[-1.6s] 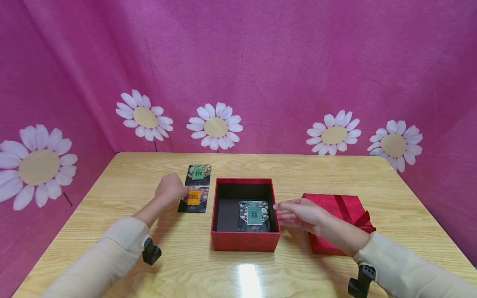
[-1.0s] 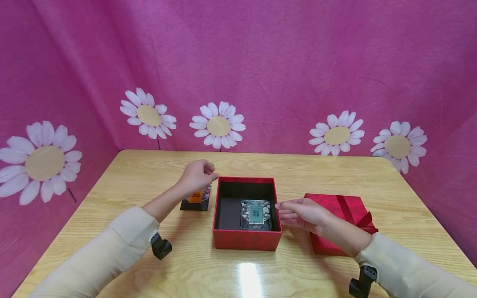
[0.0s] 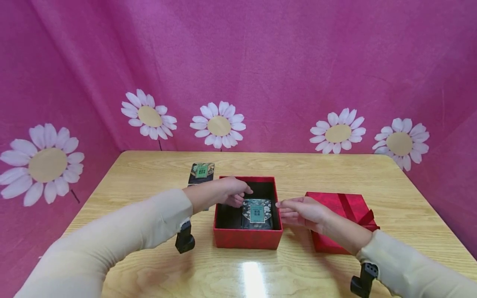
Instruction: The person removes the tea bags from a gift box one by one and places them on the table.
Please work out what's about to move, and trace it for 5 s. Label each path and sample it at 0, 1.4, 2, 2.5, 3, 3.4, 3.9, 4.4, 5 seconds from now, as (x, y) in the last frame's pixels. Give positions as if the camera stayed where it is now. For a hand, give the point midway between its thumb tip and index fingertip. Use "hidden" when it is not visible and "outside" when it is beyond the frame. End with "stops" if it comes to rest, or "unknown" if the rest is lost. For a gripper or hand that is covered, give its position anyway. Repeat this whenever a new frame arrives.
teal-labeled tea bag: (256, 214) (257, 213) (263, 207) (267, 210) (264, 207) (259, 204) (257, 194) (249, 186) (223, 179)
left hand: (251, 191) (255, 193) (266, 190) (270, 202) (264, 197) (256, 194) (255, 186) (247, 177) (220, 173)

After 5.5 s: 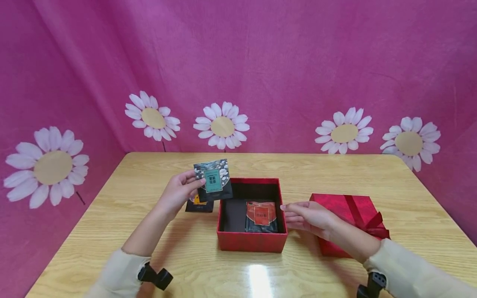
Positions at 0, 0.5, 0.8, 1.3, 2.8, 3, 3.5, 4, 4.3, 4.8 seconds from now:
teal-labeled tea bag: (213, 180) (201, 187) (197, 194) (191, 209) (196, 230) stops
left hand: (209, 175) (200, 182) (197, 188) (191, 205) (189, 222) (188, 220) (204, 199) (221, 180) (231, 176) (248, 182)

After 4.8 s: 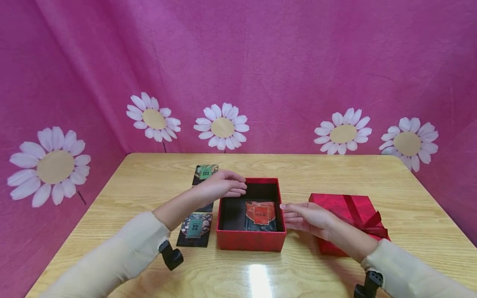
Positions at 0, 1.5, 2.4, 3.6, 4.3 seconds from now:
red-orange tea bag: (261, 216) (261, 214) (269, 206) (246, 189) (232, 175)
left hand: (247, 181) (260, 195) (270, 202) (243, 189) (227, 175)

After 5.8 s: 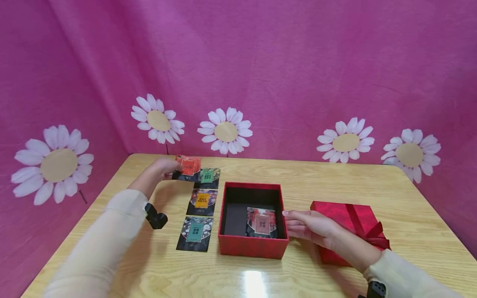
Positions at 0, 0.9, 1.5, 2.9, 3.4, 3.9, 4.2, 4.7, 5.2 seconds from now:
left hand: (186, 169) (180, 176) (179, 177) (224, 163) (246, 171) (257, 192) (257, 200) (260, 205) (264, 201)

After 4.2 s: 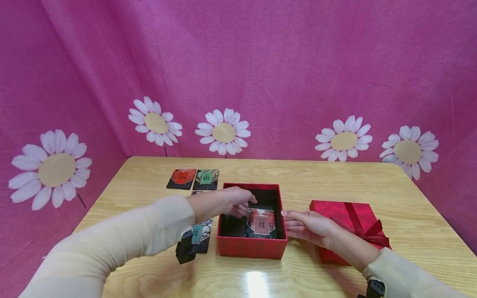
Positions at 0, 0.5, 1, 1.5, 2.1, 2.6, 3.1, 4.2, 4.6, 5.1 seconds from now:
pink-labeled tea bag: (261, 224) (262, 224) (264, 221) (273, 217) (269, 214) (259, 210) (254, 193) (198, 189) (179, 195) (172, 202)
left hand: (256, 201) (258, 205) (262, 201) (276, 209) (269, 209) (256, 205) (248, 186) (196, 184) (180, 193) (170, 201)

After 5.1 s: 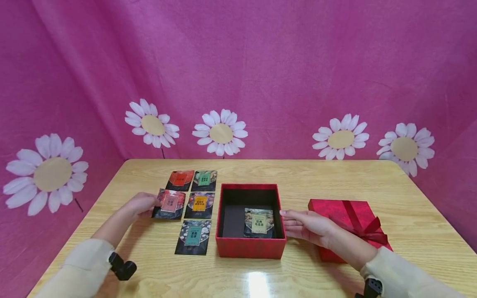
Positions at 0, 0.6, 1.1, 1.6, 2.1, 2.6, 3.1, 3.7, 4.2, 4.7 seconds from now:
cream-labeled tea bag: (259, 223) (259, 223) (259, 223) (259, 223) (259, 223) (259, 223) (259, 223) (259, 223) (260, 224) (267, 217)
left hand: (169, 202) (163, 207) (166, 205) (169, 197) (194, 184) (222, 178) (247, 183) (255, 200) (256, 213) (266, 207)

